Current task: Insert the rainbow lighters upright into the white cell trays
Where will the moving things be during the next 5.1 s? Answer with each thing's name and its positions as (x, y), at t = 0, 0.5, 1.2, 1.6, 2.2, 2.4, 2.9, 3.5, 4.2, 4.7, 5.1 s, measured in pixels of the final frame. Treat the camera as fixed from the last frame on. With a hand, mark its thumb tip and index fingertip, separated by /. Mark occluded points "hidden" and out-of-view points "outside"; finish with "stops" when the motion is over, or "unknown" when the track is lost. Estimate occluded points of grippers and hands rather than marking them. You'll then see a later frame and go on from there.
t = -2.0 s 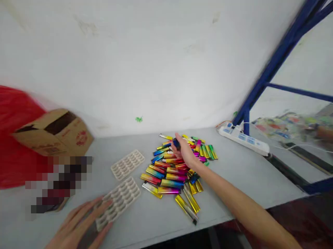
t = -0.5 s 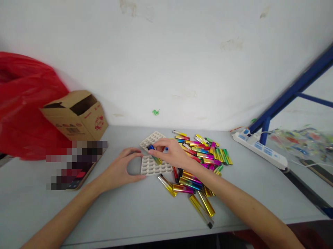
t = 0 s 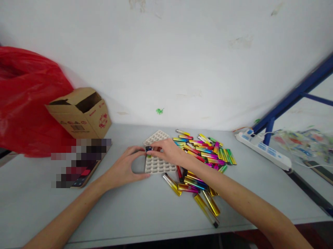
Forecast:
silver and gold lighter: (183, 132) (181, 130) (187, 138) (181, 151) (182, 152) (182, 153) (171, 153) (149, 151) stops
silver and gold lighter: (172, 184) (172, 184) (172, 184) (172, 184) (172, 184) (172, 184) (172, 184) (172, 184) (165, 182) (185, 141) (185, 148)
right hand: (146, 152)/(152, 156) (180, 132)/(180, 132) (183, 133)/(181, 136) (179, 143)/(185, 157) unknown

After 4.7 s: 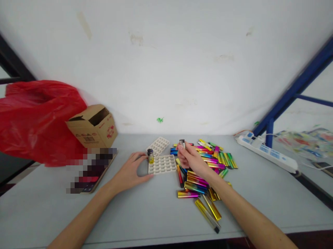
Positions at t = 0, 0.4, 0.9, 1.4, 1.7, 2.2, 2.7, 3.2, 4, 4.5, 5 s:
white cell tray: (162, 164) (166, 164) (166, 166) (162, 169) (160, 171) (159, 166) (162, 166) (162, 167) (160, 164) (161, 163) (163, 163)
silver and gold lighter: (183, 147) (184, 153) (177, 153) (156, 158) (152, 158) stops
blue and gold lighter: hidden hidden hidden hidden hidden hidden hidden hidden (179, 146) (174, 153) (177, 156)
right hand: (178, 145)/(179, 153) (182, 144)/(186, 158) (177, 147)/(172, 157) (156, 157)/(159, 159) (152, 159)/(153, 158) (167, 161)/(172, 161) (197, 190)/(195, 184) (199, 183)/(194, 180) (178, 141)/(178, 145) (168, 149)/(173, 159) (169, 154)/(177, 163)

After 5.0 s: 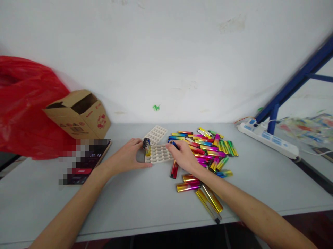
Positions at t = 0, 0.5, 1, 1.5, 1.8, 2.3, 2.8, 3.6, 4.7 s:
white cell tray: (159, 154) (154, 157) (145, 161) (153, 155) (154, 155) (154, 155) (154, 155) (158, 153) (160, 152)
blue and gold lighter: (175, 146) (162, 150) (148, 156) (145, 152) stops
magenta and gold lighter: (188, 186) (188, 186) (188, 186) (188, 186) (183, 190) (168, 140) (146, 150) (126, 145) (142, 151)
left hand: (152, 165)/(148, 151) (152, 165)/(147, 151) (152, 165)/(149, 150) (152, 166)/(148, 151) (146, 168)/(145, 149) (151, 162)/(152, 159) (144, 137)/(147, 145) (129, 135)/(128, 152) (142, 146)/(141, 144)
right hand: (166, 144)/(175, 153) (158, 150)/(162, 156) (149, 157)/(154, 155) (171, 175)/(174, 172) (184, 196)/(182, 189) (172, 142)/(175, 139) (157, 156)/(160, 152) (165, 164)/(163, 146) (165, 161)/(166, 144)

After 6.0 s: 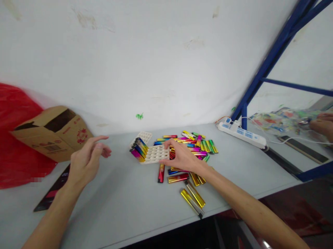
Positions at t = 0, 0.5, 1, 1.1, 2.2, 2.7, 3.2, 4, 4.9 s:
white cell tray: (155, 154) (230, 146) (243, 154) (240, 155) (237, 160) (235, 160) (240, 163) (182, 151) (170, 151)
magenta and gold lighter: (137, 154) (213, 137) (227, 145) (224, 146) (221, 150) (221, 151) (224, 152) (166, 148) (157, 158)
silver and gold lighter: (191, 203) (191, 203) (191, 203) (191, 203) (190, 197) (180, 183) (171, 180) (158, 175) (133, 157)
silver and gold lighter: (196, 195) (196, 195) (196, 195) (196, 195) (195, 195) (186, 185) (181, 177) hidden (159, 175)
red and gold lighter: (161, 173) (161, 173) (161, 173) (161, 173) (161, 173) (161, 173) (161, 173) (149, 165) (146, 170)
left hand: (104, 143)/(109, 139) (191, 166)/(190, 163) (218, 152)/(218, 146) (215, 152)/(213, 147) (198, 227)/(207, 216) (188, 202)/(196, 194) (177, 190)/(185, 182) (161, 185)/(165, 175) (135, 146)/(135, 161)
right hand: (162, 162)/(166, 150) (234, 155)/(249, 152) (249, 163)/(266, 164) (245, 163)/(262, 164) (243, 167)/(260, 170) (241, 168)/(258, 170) (248, 172)/(269, 176) (188, 160)/(202, 155) (178, 162)/(185, 153)

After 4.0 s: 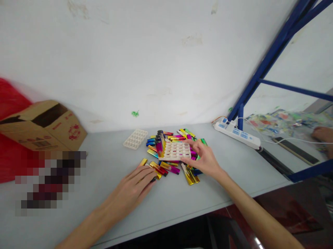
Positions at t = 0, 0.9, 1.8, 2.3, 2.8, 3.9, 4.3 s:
white cell tray: (175, 151) (167, 152) (167, 151) (168, 151) (167, 151) (169, 149) (186, 135)
magenta and gold lighter: (160, 147) (151, 157) (150, 155) (150, 155) (150, 156) (151, 153) (175, 129)
silver and gold lighter: (151, 174) (126, 156) (136, 132) (156, 139) (154, 142) (160, 139) (182, 123)
left hand: (154, 184)/(158, 174) (128, 144)/(127, 160) (141, 123)/(143, 127) (160, 137)/(158, 136) (159, 141)/(157, 141) (156, 127)/(157, 124) (160, 142)/(160, 141)
right hand: (182, 160)/(197, 154) (172, 161)/(180, 152) (172, 161)/(179, 153) (171, 161)/(178, 152) (171, 162)/(177, 152) (169, 159)/(169, 141) (185, 141)/(190, 129)

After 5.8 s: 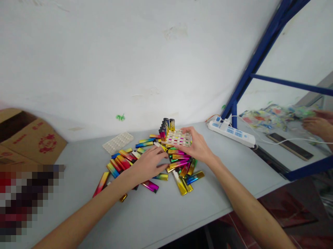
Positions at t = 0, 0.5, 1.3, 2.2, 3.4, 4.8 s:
white cell tray: (177, 139) (166, 148) (159, 158) (155, 162) stops
magenta and gold lighter: (163, 135) (151, 145) (141, 160) (137, 161) (140, 161) (140, 161)
silver and gold lighter: (172, 125) (160, 135) (148, 147) stops
left hand: (168, 162)/(169, 161) (159, 172)/(160, 162) (146, 182)/(147, 172) (135, 181)/(136, 176) (134, 167)/(131, 148) (123, 155)/(116, 134)
right hand: (176, 146)/(183, 134) (165, 158)/(172, 145) (158, 168)/(161, 153) (155, 176)/(153, 150) (163, 170)/(158, 148) (163, 170)/(158, 150)

